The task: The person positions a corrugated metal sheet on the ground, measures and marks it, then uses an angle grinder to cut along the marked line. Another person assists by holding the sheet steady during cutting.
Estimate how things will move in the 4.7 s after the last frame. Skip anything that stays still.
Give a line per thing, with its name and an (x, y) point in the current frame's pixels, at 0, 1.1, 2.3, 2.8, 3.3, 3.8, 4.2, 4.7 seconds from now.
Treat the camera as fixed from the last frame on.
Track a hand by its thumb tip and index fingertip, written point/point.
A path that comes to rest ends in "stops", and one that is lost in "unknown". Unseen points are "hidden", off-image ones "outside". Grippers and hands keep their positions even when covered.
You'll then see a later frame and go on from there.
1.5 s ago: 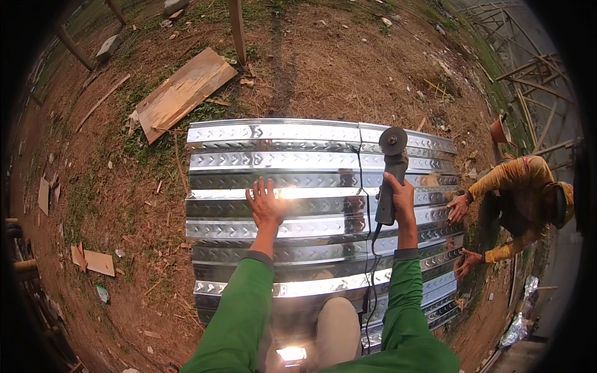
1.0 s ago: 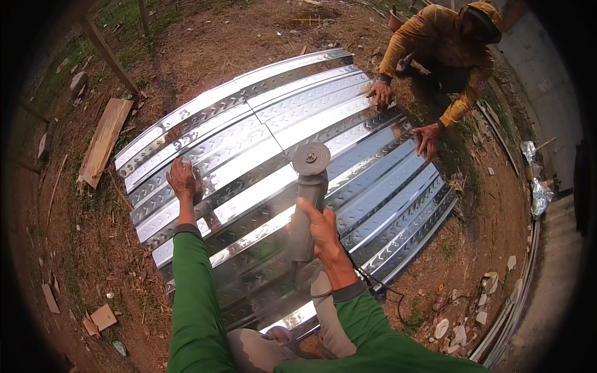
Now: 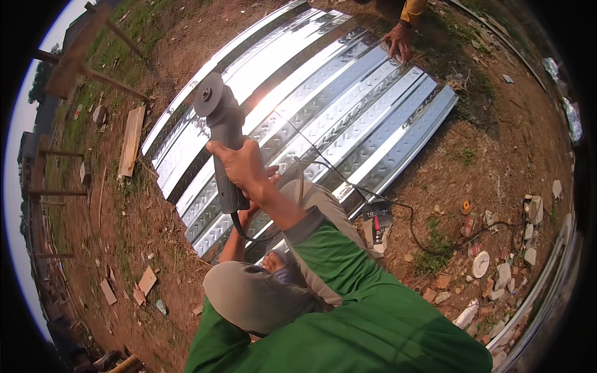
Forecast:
angle grinder: (226, 140) (214, 152) (332, 85) (335, 120) (329, 113) (323, 115) stops
corrugated metal sheet: (289, 135) (287, 123) (296, 128) (284, 125) (277, 131) stops
left hand: (235, 186)/(239, 180) (230, 204)/(230, 196) (218, 176)/(204, 175) (224, 187)/(212, 182) (228, 192)/(213, 183) stops
right hand: (211, 144)/(218, 156) (200, 157)/(208, 164) (323, 94)/(335, 92) (330, 129)/(344, 123) (322, 121)/(337, 114) (317, 123)/(331, 115) stops

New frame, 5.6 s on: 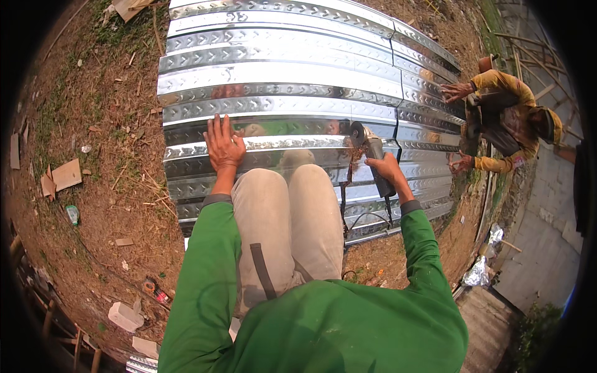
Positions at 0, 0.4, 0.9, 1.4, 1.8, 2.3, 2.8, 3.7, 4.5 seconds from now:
angle grinder: (374, 156) (374, 152) (374, 151) (374, 147) (375, 140) (375, 132) (375, 129) stops
right hand: (367, 161)/(374, 164) (367, 158)/(374, 161) (367, 157)/(373, 161) (367, 153)/(376, 156) (367, 146)/(375, 148) (368, 139)/(378, 140) (368, 136)/(377, 137) (366, 132)/(376, 134) (365, 132)/(377, 132)

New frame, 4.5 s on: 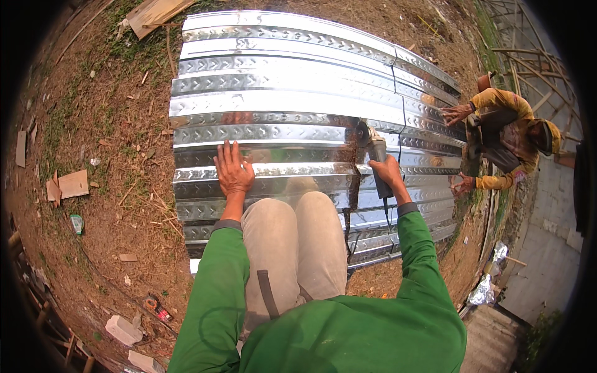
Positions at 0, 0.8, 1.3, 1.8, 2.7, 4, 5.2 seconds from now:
angle grinder: (377, 156) (375, 154) (377, 152) (379, 151) (376, 150) (377, 139) (377, 125)
right hand: (369, 162)/(381, 163) (367, 163)/(379, 163) (370, 158)/(382, 156) (371, 156)/(383, 154) (367, 155)/(385, 150) (369, 145)/(380, 144) (369, 130)/(380, 132)

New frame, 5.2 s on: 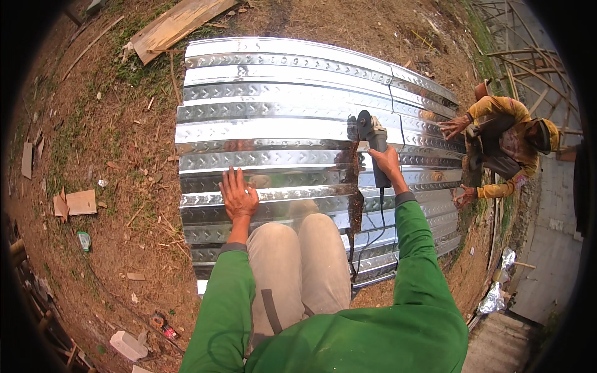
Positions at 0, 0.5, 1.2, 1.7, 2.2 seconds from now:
angle grinder: (377, 145) (377, 140) (378, 130) stops
right hand: (368, 151)/(380, 152) (369, 145)/(381, 149) (370, 137)/(382, 142) stops

